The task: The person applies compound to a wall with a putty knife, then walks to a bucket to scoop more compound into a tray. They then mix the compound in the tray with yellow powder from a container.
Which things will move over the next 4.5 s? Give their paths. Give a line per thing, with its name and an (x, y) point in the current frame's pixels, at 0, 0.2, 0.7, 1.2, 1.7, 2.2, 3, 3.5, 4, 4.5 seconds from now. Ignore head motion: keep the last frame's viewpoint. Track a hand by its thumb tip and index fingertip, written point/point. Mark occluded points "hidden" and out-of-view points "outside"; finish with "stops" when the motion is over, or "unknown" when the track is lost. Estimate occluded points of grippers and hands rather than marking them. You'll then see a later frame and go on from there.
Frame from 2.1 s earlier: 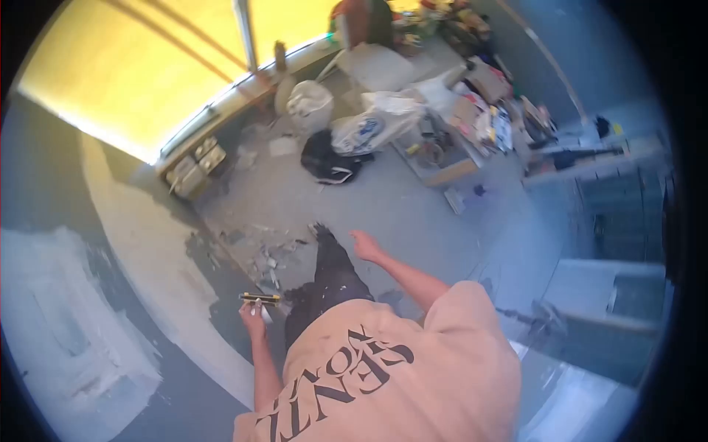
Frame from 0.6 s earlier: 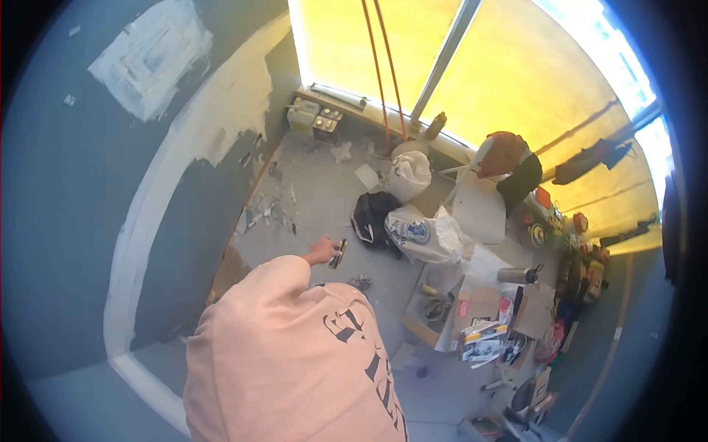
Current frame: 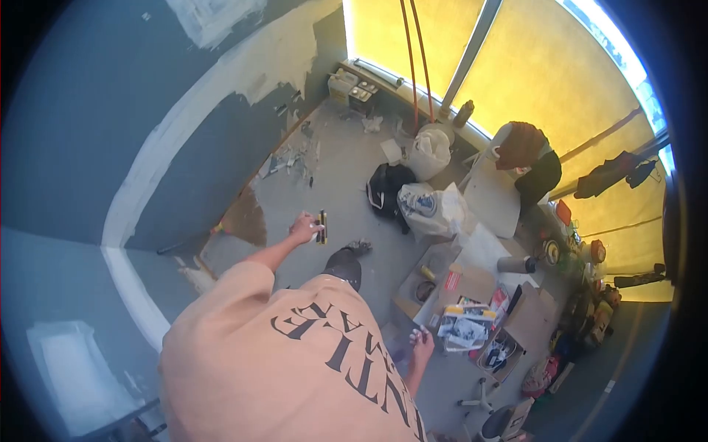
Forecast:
yellow and black utility knife: (322, 227) (298, 270) (291, 300) (294, 287) (285, 289) (283, 291) (283, 284) (292, 272) (433, 264) (470, 317)
left hand: (323, 230)/(318, 224) (299, 272)/(293, 266) (292, 301)/(284, 294) (296, 289)/(288, 282) (287, 292)/(281, 286) (284, 294)/(278, 291) (285, 288)/(279, 281) (290, 274)/(284, 266) (434, 265)/(434, 256) (474, 314)/(475, 314)
right hand: (420, 334)/(422, 327) (426, 347)/(429, 341) (425, 351)/(426, 345) (420, 355)/(421, 354) (424, 345)/(417, 353) (412, 340)/(410, 346) (407, 335)/(405, 340) (406, 356)/(408, 350) (448, 355)/(451, 351) (449, 331)/(456, 334)

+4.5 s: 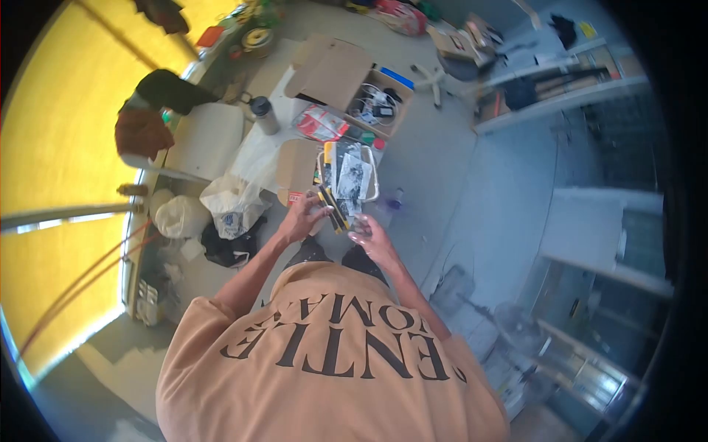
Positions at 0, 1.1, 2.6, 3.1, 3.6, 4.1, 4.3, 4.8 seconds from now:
yellow and black utility knife: (334, 209) (453, 290) hidden hidden hidden hidden hidden hidden
wide skimming blade with yellow grip: (337, 166) (337, 166) (337, 166) (337, 166) (337, 166) (336, 174) (340, 175) (321, 148)
broad metal putty knife: (354, 180) (354, 180) (354, 180) (354, 180) (354, 180) (354, 180) (357, 177) (448, 209)
left hand: (329, 211)/(329, 204) (298, 188)/(300, 193) (315, 193)/(310, 187) (317, 193)/(321, 193) (323, 199)/(325, 197) (331, 198)/(329, 195) (335, 199)/(333, 192) (301, 172)/(304, 163)
right hand: (353, 234)/(357, 217) (457, 284)/(460, 280) (395, 330)/(397, 313) (412, 317)/(407, 309) (437, 322)/(427, 305) (385, 198)/(385, 187) (369, 187)/(374, 182) (447, 230)/(449, 223)

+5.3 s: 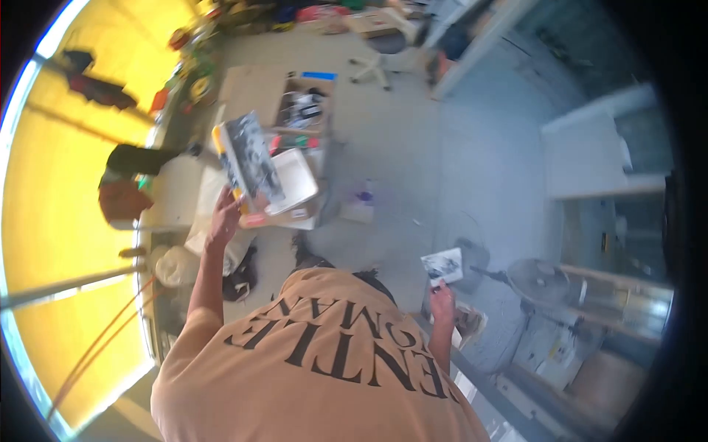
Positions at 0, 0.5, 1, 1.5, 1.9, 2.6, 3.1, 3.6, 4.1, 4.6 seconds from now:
wide skimming blade with yellow grip: (248, 161) (437, 202) (487, 173) (513, 122) (530, 116) (607, 106) (621, 120) (618, 120) (622, 119) hidden
broad metal putty knife: (442, 269) (485, 283) (506, 254) (542, 203) (557, 186) (622, 148) (624, 135) (623, 134) (625, 132) hidden
left hand: (242, 199)/(241, 185) (422, 233)/(427, 210) (475, 191)/(479, 175) (505, 121)/(506, 119) (525, 106)/(522, 108) (603, 101)/(604, 98) (619, 117)/(621, 116) (616, 117)/(618, 116) (616, 113)/(619, 111) (597, 135)/(600, 139)
right hand: (439, 281)/(440, 276) (480, 298)/(486, 287) (502, 269)/(505, 260) (540, 215)/(539, 213) (556, 195)/(555, 195) (619, 154)/(620, 154) (623, 140)/(625, 141) (623, 142)/(624, 142) (623, 172)/(626, 177) (628, 175)/(631, 176)

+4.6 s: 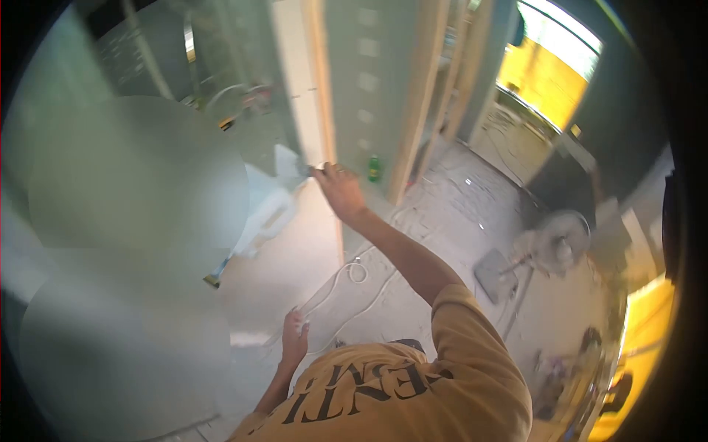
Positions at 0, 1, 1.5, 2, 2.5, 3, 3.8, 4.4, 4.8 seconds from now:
square white plastic tray: (609, 372) (609, 372) (609, 372) (609, 372) (609, 371) (609, 359) (557, 375) (489, 418) (478, 391)
small narrow putty knife: (301, 169) (486, 415) (512, 416) (534, 416) (571, 428) (605, 389) hidden hidden hidden
left hand: (309, 326)/(301, 312) (452, 291)/(445, 293) (509, 308)/(511, 306) (586, 346)/(583, 347) (610, 359)/(604, 360) (606, 352)/(602, 353) (548, 394)/(545, 391) (485, 431)/(483, 427) (469, 408)/(473, 405)
right hand: (328, 184)/(317, 168) (480, 415)/(474, 421) (485, 413)/(476, 419) (536, 414)/(530, 418) (573, 426)/(570, 427) (603, 390)/(601, 393) (562, 397)/(563, 393) (554, 394)/(553, 392) (534, 359)/(529, 357)

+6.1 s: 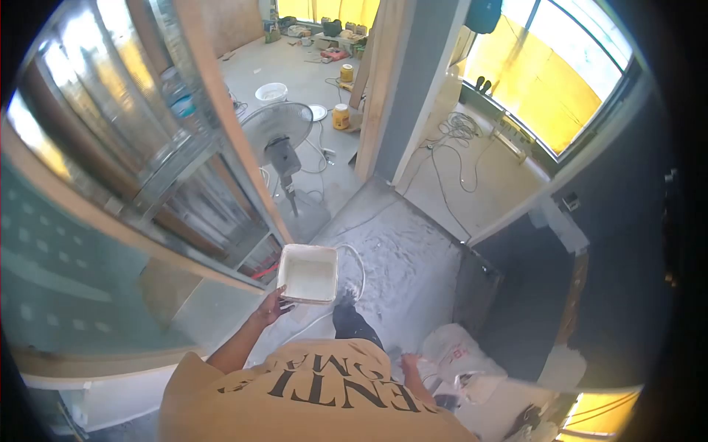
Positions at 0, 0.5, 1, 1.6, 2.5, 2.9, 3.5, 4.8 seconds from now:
square white plastic tray: (308, 274) (356, 186) (344, 84) (309, 69) (278, 112) (276, 118) (267, 125) (256, 63)
small narrow putty knife: hidden hidden (394, 146) (350, 77) (353, 71) (353, 68) (342, 62) (324, 101)
left hand: (284, 286)/(291, 289) (334, 194)/(338, 204) (321, 93)/(327, 100) (308, 70)/(310, 83) (274, 113)/(283, 121) (273, 120)/(283, 129) (263, 127)/(275, 134) (247, 61)/(251, 69)
right hand: (403, 351)/(404, 350) (423, 244)/(421, 243) (399, 149)/(399, 149) (354, 76)/(351, 74) (353, 66)/(353, 67) (353, 62)/(354, 65) (343, 59)/(343, 62) (322, 100)/(328, 104)

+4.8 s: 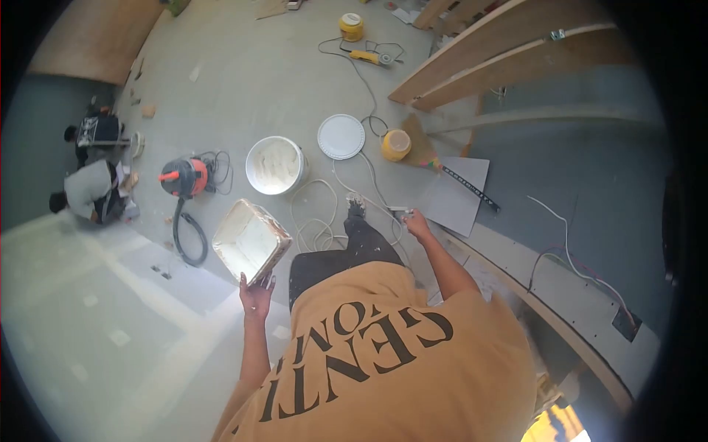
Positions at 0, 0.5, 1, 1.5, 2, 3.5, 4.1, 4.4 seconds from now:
square white plastic tray: (251, 241) (264, 187) (272, 180) (266, 187) (271, 186) (296, 202) (297, 211) (295, 216)
left hand: (241, 275)/(256, 265) (234, 203)/(249, 205) (242, 183)/(255, 190) (240, 190)/(254, 198) (245, 189)/(259, 200) (278, 213)/(291, 218) (285, 220)/(292, 225) (282, 224)/(289, 230)
right hand: (400, 219)/(407, 213) (370, 256)/(378, 257) (302, 309)/(300, 310) (322, 305)/(322, 306) (304, 310)/(305, 310) (394, 160)/(392, 161) (394, 150)/(393, 151) (397, 152)/(395, 151)

